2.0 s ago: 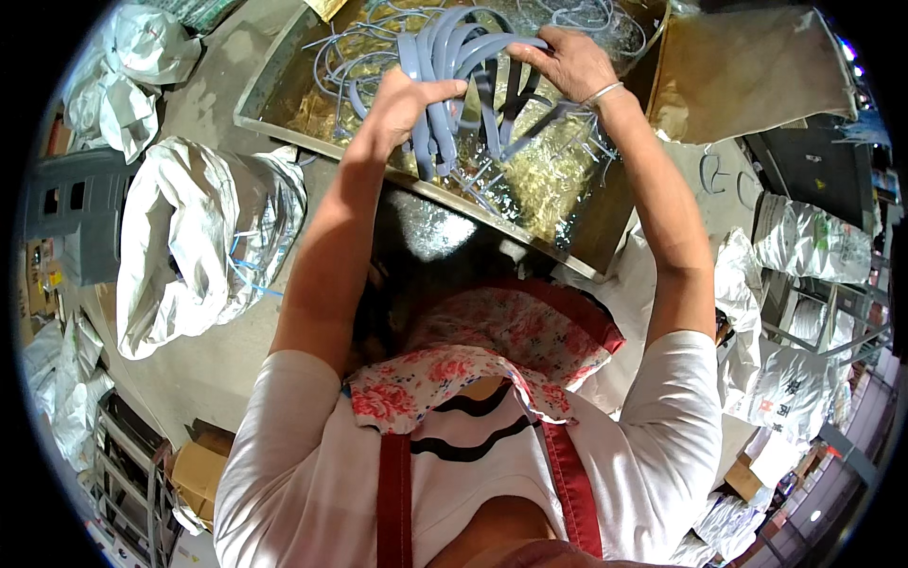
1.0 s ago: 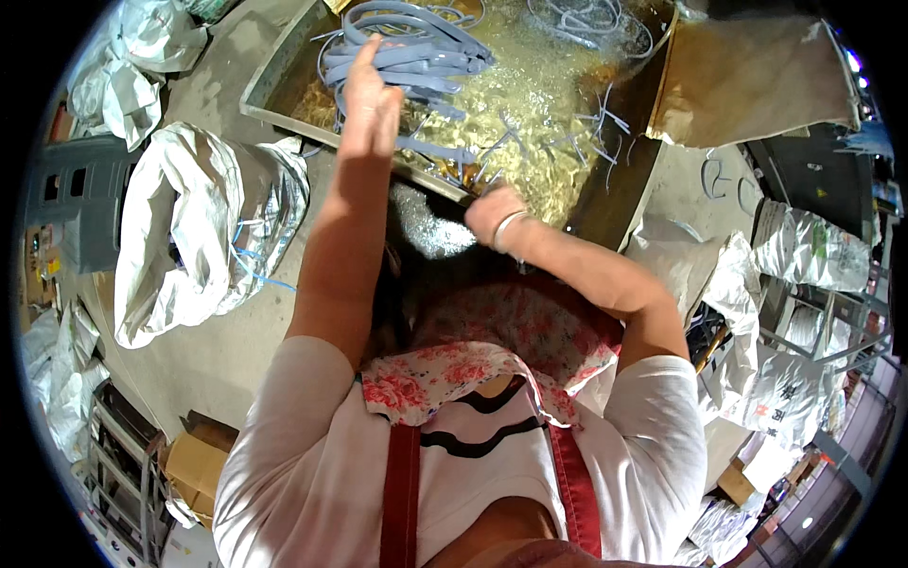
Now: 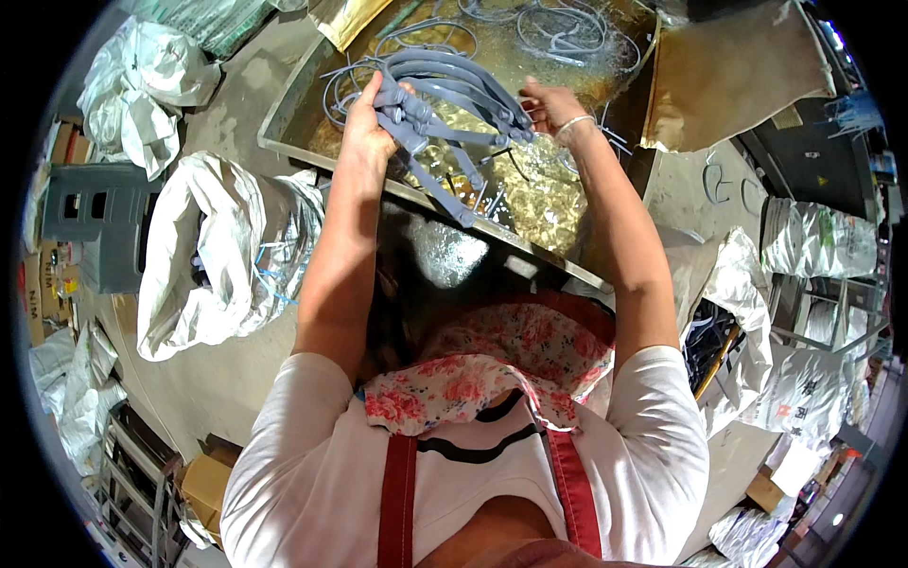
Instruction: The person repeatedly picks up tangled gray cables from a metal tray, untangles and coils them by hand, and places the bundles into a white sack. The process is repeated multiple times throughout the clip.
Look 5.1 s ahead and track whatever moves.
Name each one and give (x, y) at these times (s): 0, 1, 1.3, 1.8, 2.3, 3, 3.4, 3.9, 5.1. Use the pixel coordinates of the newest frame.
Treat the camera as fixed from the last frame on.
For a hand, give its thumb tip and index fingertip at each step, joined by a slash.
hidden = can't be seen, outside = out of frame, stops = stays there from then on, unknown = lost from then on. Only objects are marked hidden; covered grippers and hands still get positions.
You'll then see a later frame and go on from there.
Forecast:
bundle of gray plastic strips: (443, 108) (453, 136) (456, 137) (449, 139) (496, 144) (454, 167) (465, 161) (363, 190) (180, 285)
single curved gray strip: hidden (659, 140) (733, 206) hidden hidden hidden hidden hidden hidden
left hand: (373, 73)/(393, 80) (413, 77)/(429, 87) (395, 71)/(418, 75) (386, 78)/(414, 80) (505, 184)/(513, 151) (449, 101)/(484, 95) (446, 126)/(475, 115) (283, 207)/(342, 143) (160, 322)/(160, 306)
right hand: (525, 81)/(519, 94) (677, 212)/(681, 216) (784, 180)/(774, 202) (605, 103)/(599, 126) (554, 72)/(534, 82) (478, 264)/(476, 245) (529, 143)/(523, 138) (458, 143)/(465, 139) (203, 265)/(207, 245)

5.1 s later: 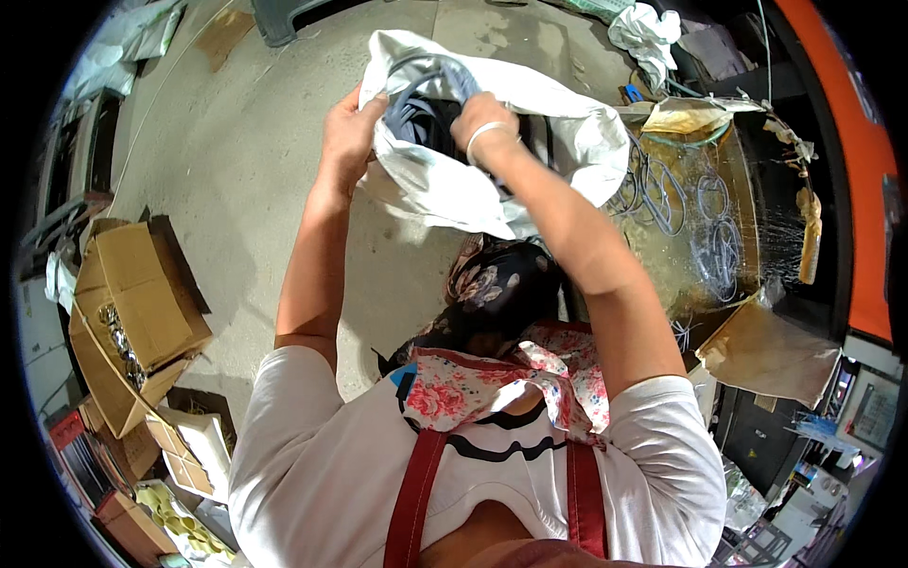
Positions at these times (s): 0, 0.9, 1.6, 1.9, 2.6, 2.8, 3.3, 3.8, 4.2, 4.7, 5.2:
bundle of gray plastic strips: (428, 102) (519, 142) stops
bundle of gray plastic strips: (650, 185) (652, 179) (613, 201) (633, 222) (648, 226) (667, 206) (651, 189) (652, 164) (684, 252) (666, 237) (648, 233)
left hand: (387, 98)/(394, 85) (557, 174)/(560, 124) (644, 273)/(647, 253) (646, 279)/(636, 269) (655, 193)/(649, 207) (684, 231)/(676, 232) (663, 161)/(654, 168) (672, 190)/(668, 179) (679, 268)/(689, 255) (670, 233)/(673, 227) (663, 213)/(658, 212)
right hand: (464, 122)/(478, 114) (630, 180)/(635, 180) (632, 256)/(630, 256) (642, 284)/(647, 280) (681, 329)/(679, 332) (712, 324)/(707, 334) (655, 246)/(667, 242) (656, 266)/(662, 267) (695, 280)/(702, 261) (715, 285)/(720, 274) (680, 303)/(678, 277)

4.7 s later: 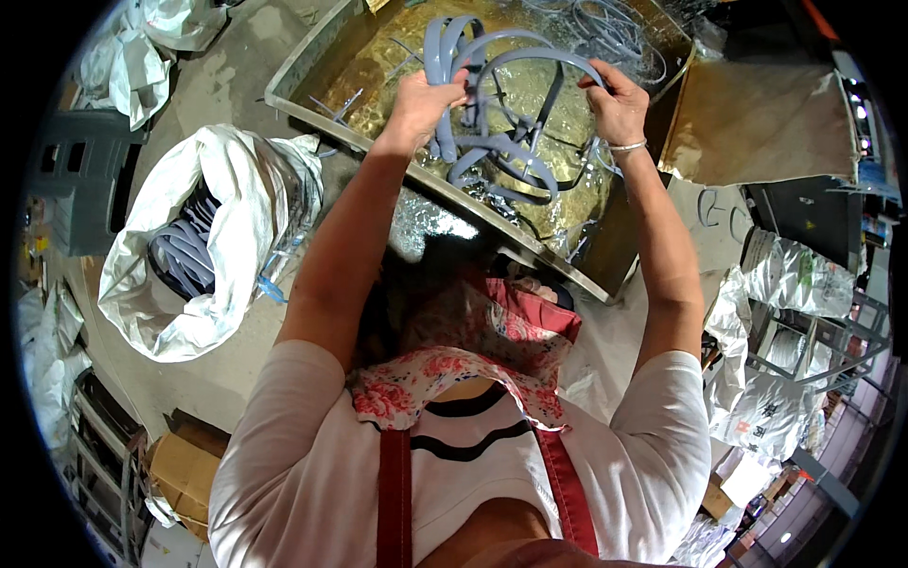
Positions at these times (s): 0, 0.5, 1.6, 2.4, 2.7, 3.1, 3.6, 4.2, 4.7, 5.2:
bundle of gray plastic strips: (475, 88) (447, 106) (473, 76) (410, 74) (389, 70) (447, 92) (445, 93) (450, 77) (439, 68) (457, 79)
left hand: (462, 85)/(465, 73) (434, 73)/(428, 78) (494, 95)/(487, 79) (413, 53)/(419, 49) (420, 74)/(418, 69) (480, 104)/(479, 97) (453, 95)/(453, 102) (420, 92)/(429, 89) (471, 95)/(472, 85) (478, 88)/(474, 87)
right hand: (590, 88)/(585, 68) (558, 148)/(544, 112) (549, 89)/(550, 81) (538, 205)/(543, 197) (587, 157)/(581, 163) (549, 143)/(546, 142) (573, 120)/(564, 120) (553, 101)/(555, 103) (587, 113)/(581, 101) (534, 140)/(518, 89)

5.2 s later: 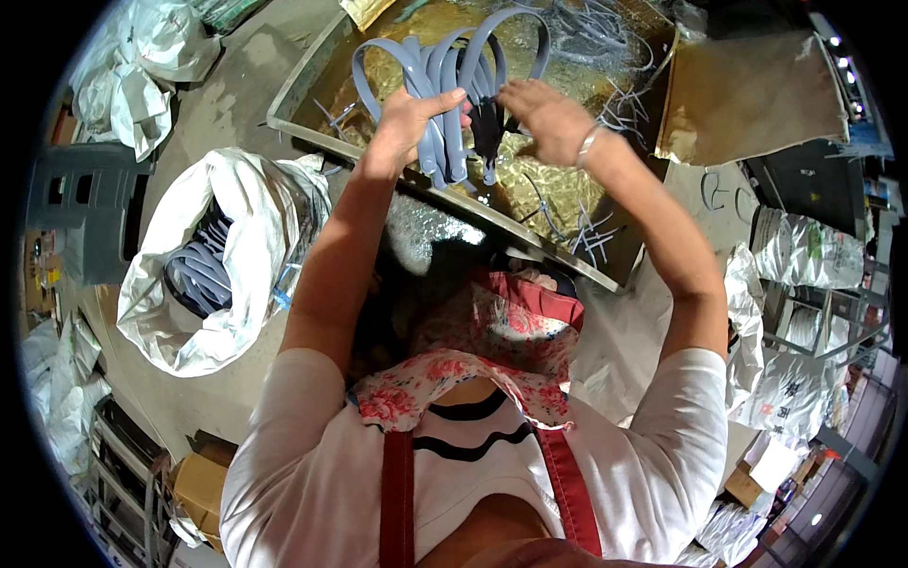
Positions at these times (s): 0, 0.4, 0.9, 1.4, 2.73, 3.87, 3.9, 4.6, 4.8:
bundle of gray plastic strips: (443, 88) (444, 93) (401, 78) (416, 84) (418, 90) (478, 97) (480, 97) (443, 138) (442, 138)
left hand: (463, 94)/(460, 94) (456, 88)/(453, 87) (375, 57)/(392, 59) (398, 57)/(414, 60) (350, 65)/(375, 64) (488, 164)/(497, 137) (486, 162)/(495, 136) (379, 61)/(441, 68) (403, 75)/(433, 69)
right hand: (524, 138)/(503, 90) (515, 127)/(514, 113) (534, 150)/(538, 152) (441, 150)/(448, 120) (496, 113)/(487, 111) (522, 69)/(511, 72) (522, 73)/(512, 74) (473, 233)/(461, 208) (476, 239)/(462, 215)

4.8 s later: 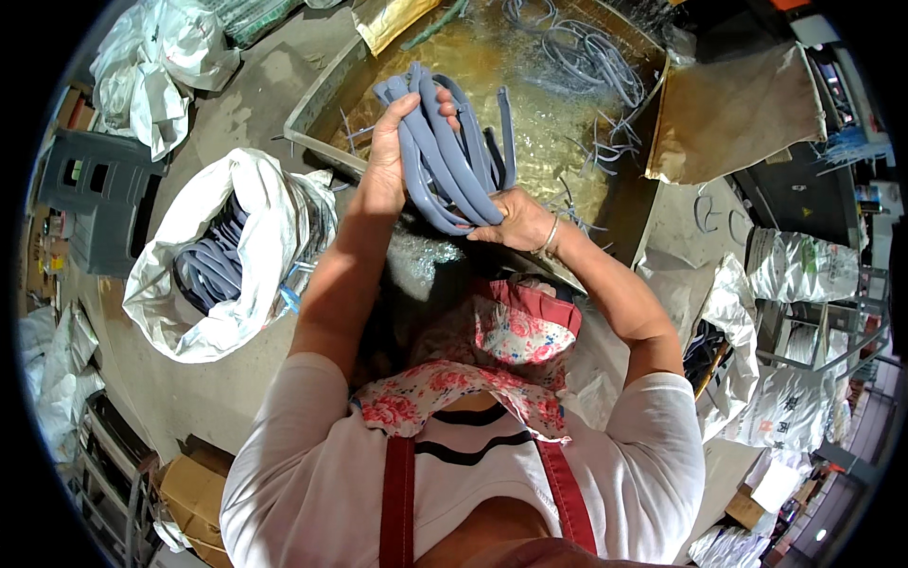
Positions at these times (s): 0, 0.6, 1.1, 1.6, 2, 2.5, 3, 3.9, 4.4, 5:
bundle of gray plastic strips: (447, 153) (445, 162) (437, 151) (259, 125) (225, 305) (233, 246) (211, 253) stops
long bamboo stick: (711, 369) (711, 369) (711, 369) (711, 369) (711, 369) (711, 369) (711, 369) (664, 446) (728, 466) (789, 225)
white woven sack with blue tie: (228, 253) (228, 253) (228, 253) (228, 253) (250, 236) (228, 245) (237, 245) (228, 249) stops
left hand: (416, 93)/(442, 90) (391, 129)/(430, 124) (383, 109)/(427, 93) (191, 173)/(186, 171) (200, 300)/(201, 305) (227, 219)/(205, 233) (160, 198)/(132, 212) (491, 186)/(488, 174) (506, 196)/(500, 187) (472, 206)/(462, 184)
right hand: (475, 246)/(462, 223) (497, 158)/(471, 147) (484, 158)/(477, 153) (333, 154)/(350, 64) (274, 203)/(275, 195) (236, 214)/(246, 198) (738, 311)/(747, 293) (637, 459)/(638, 460) (680, 532)/(691, 527) (704, 127)/(693, 117)

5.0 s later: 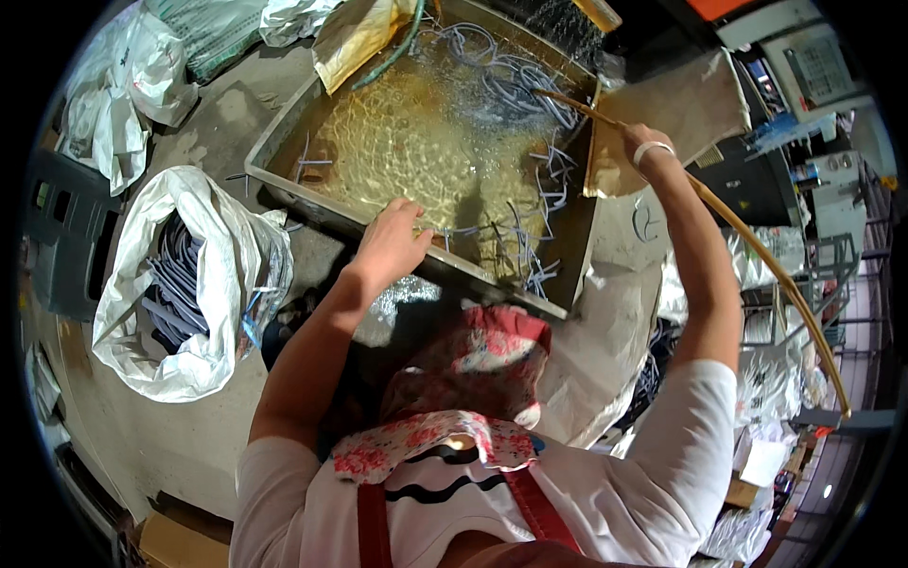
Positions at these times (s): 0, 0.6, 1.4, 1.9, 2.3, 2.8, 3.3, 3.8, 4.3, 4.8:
tangled pile of gray strips: (518, 85) (491, 110) (437, 199) stops
long bamboo stick: (724, 213) (652, 206) (679, 201) (617, 143) (612, 144) (641, 211) (670, 193) (635, 256) (689, 347) (693, 486)
left hand: (428, 231)/(417, 212) (393, 250)/(384, 227) (399, 263)/(395, 239) (398, 276)/(391, 253) (410, 278)/(404, 256) (403, 261)/(396, 237) (410, 268)/(401, 246) (400, 257)/(389, 241) (404, 244)/(396, 227) (425, 213)/(422, 196)
right hand: (634, 140)/(624, 133) (567, 157)/(564, 152) (647, 195)/(627, 167) (532, 78)/(532, 74) (515, 114)/(509, 110) (545, 194)/(541, 188) (607, 149)/(600, 142) (550, 200)/(551, 197) (649, 309)/(638, 290) (688, 499)/(692, 486)

